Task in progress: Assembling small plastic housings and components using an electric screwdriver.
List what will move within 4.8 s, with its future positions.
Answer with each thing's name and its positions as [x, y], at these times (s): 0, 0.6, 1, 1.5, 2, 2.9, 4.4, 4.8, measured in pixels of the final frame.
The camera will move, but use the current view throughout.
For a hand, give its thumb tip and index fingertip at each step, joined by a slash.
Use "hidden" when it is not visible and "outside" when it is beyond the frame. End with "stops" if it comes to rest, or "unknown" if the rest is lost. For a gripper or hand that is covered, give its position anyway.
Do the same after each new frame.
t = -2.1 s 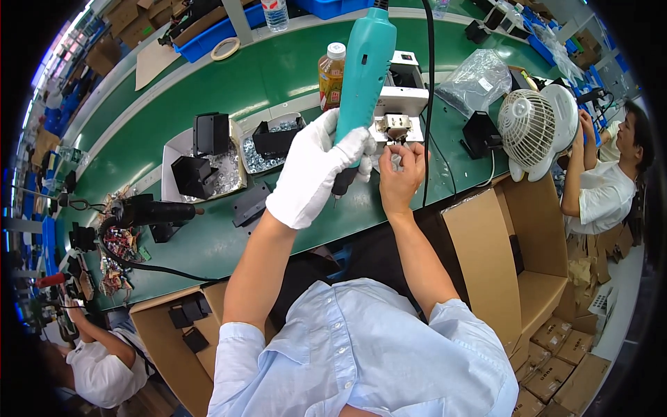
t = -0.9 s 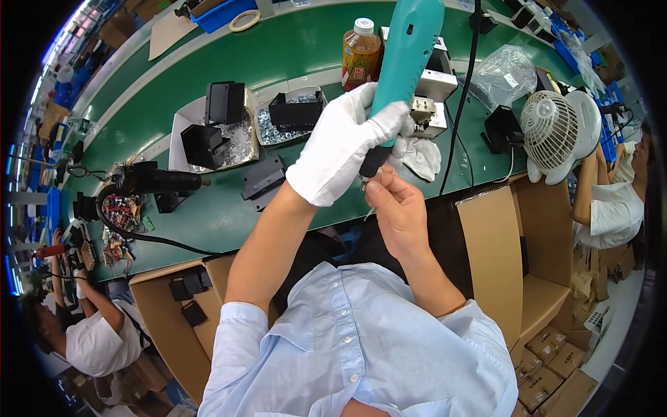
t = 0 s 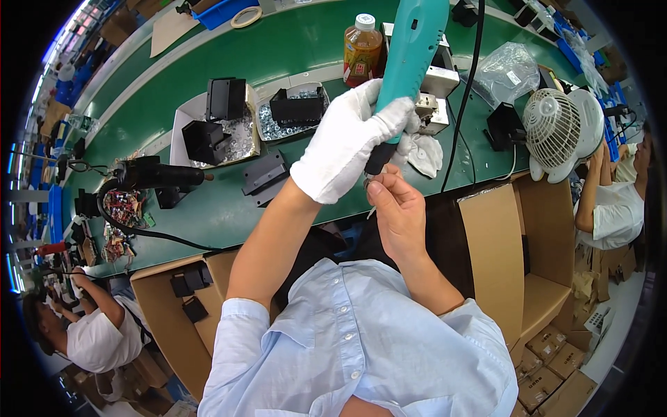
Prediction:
teal electric screwdriver: [407, 66] [411, 62] [411, 62] [412, 62] [411, 64] [418, 66] [426, 67] [426, 68]
thin white plastic strip: [371, 212] [371, 212] [383, 187] [390, 214] [371, 184] [367, 184] [374, 188] [373, 192]
left hand: [409, 105]/[413, 105] [406, 103]/[415, 103] [407, 97]/[416, 97] [407, 99]/[412, 101] [414, 105]/[413, 102] [413, 111]/[415, 109] [425, 109]/[428, 108] [425, 112]/[429, 109]
right hand: [370, 190]/[365, 186] [373, 192]/[368, 183] [387, 192]/[400, 155] [384, 191]/[401, 158] [373, 191]/[403, 143] [369, 189]/[401, 135] [378, 197]/[370, 188] [382, 193]/[368, 186]

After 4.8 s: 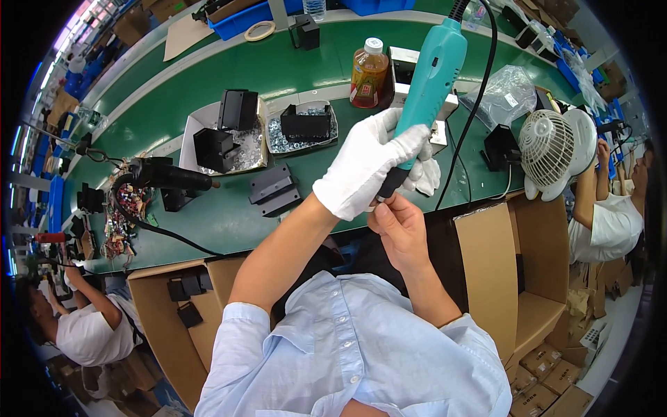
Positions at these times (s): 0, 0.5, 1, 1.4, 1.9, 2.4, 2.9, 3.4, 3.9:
teal electric screwdriver: [427, 92] [410, 88] [418, 89] [420, 92] [459, 155] [447, 132] [431, 152] [424, 114] [456, 151]
thin white plastic strip: [374, 205] [359, 212] [369, 195] [368, 198] hidden hidden hidden hidden hidden
left hand: [425, 132]/[429, 130] [417, 140]/[405, 116] [415, 138]/[413, 123] [403, 134]/[413, 124] [373, 204]/[383, 185] [384, 197]/[390, 185] [385, 202]/[390, 189] [382, 184]/[379, 157] [399, 196]/[389, 168]
right hand: [382, 207]/[370, 200] [378, 199]/[377, 185] [375, 199]/[372, 192] [372, 203]/[365, 196] [379, 202]/[372, 194] [401, 197]/[397, 189] [410, 203]/[405, 202] [462, 271]/[458, 268] [459, 264]/[451, 265]

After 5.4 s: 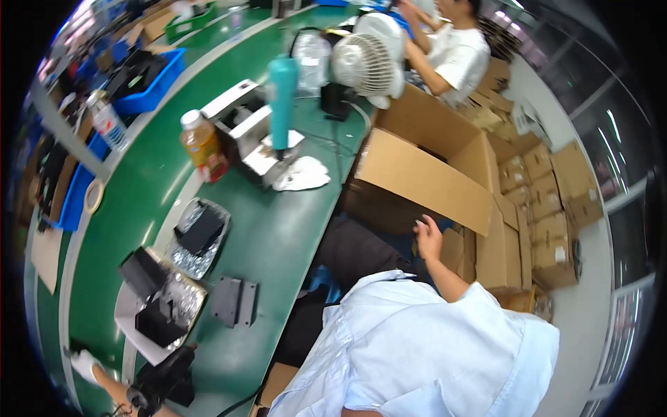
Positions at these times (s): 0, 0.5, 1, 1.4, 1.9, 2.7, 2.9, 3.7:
black plastic housing with bracket: [76, 348] hidden hidden [178, 402] [270, 250] [295, 243] stops
right hand: [421, 225]/[423, 218] [418, 197]/[416, 202] [415, 219]/[410, 222] [424, 218]/[419, 219] [429, 214]/[424, 218] [325, 242]/[310, 210] [313, 221]/[303, 217] [315, 235]/[298, 218]

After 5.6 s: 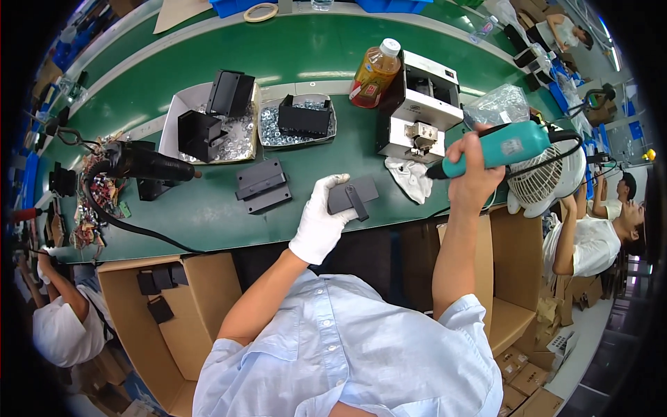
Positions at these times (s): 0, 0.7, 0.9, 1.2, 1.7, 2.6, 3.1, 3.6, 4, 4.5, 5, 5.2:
teal electric screwdriver: [494, 149] [490, 140] [495, 146] [477, 155] [448, 153] [442, 157] [483, 167] [464, 126] stops
black plastic housing with bracket: [352, 196] [357, 194] [356, 193] [356, 195] [353, 196] [355, 198] [347, 197] [351, 221] [306, 251] [282, 142] [244, 57] [244, 57]
left hand: [355, 214]/[341, 181] [362, 212]/[349, 181] [366, 212]/[352, 180] [365, 211]/[355, 181] [364, 211]/[354, 181] [364, 212]/[356, 181] [353, 211]/[330, 177] [341, 236]/[316, 194] [315, 264]/[299, 212] [267, 240]/[225, 212] [261, 220]/[230, 192] [275, 219]/[247, 190]
right hand: [465, 139]/[471, 125] [469, 125]/[478, 114] [478, 129]/[489, 114] [452, 136]/[463, 113] [400, 146]/[417, 116] [384, 154]/[399, 132] [456, 164]/[479, 146] [342, 257]/[357, 191] [347, 259]/[338, 215] [351, 131]/[341, 119] [271, 134]/[271, 111] [277, 201]/[264, 185]

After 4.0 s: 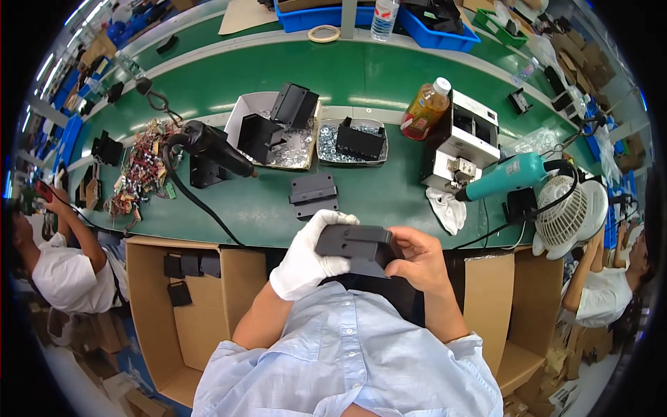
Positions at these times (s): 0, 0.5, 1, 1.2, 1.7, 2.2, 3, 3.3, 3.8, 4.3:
teal electric screwdriver: [503, 177] [503, 177] [503, 177] [503, 177] [503, 177] [503, 177] [503, 177] [496, 175] [513, 167] [518, 185]
black plastic housing with bracket: [357, 248] [350, 156] [319, 78] stops
black plastic housing with bracket: [314, 195] [314, 195] [314, 195] [321, 202] [375, 216] [376, 232] [382, 231] [384, 231] [391, 222] [402, 223]
left hand: [353, 270]/[345, 223] [313, 242]/[283, 209] [303, 227]/[278, 197] [317, 229]/[294, 197] [366, 251]/[355, 204] [383, 257]/[371, 201] [382, 251]/[382, 205] [382, 249]/[382, 208] [393, 235]/[383, 207] [399, 236]/[391, 206]
right hand: [381, 272]/[379, 231] [401, 158]/[392, 146] [328, 150]/[330, 129] [323, 211]/[314, 195] [401, 216]/[391, 204] [389, 240]/[388, 230] [460, 203]/[500, 187] [472, 175]/[485, 156] [495, 156]/[507, 149] [502, 170]/[514, 157]

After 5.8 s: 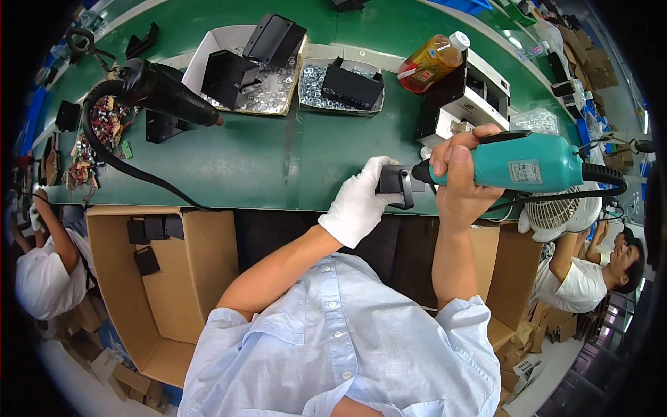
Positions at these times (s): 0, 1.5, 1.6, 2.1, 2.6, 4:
teal electric screwdriver: [502, 165] [527, 150] [527, 150] [527, 150] [527, 150] [524, 185]
black plastic housing with bracket: [399, 183] [341, 6] outside outside stops
black plastic housing with bracket: [349, 4] [349, 4] [349, 4] outside [266, 38] [300, 161]
left hand: [393, 200]/[390, 167] [272, 166]/[249, 131] [273, 172]/[259, 145] [259, 169]/[253, 161] [237, 186]/[216, 164] [414, 212]/[420, 206]
right hand: [456, 149]/[479, 126] [368, 49]/[375, 26] [366, 25]/[374, 7] [275, 6]/outside [319, 89]/[311, 76] [521, 186]/[508, 157]

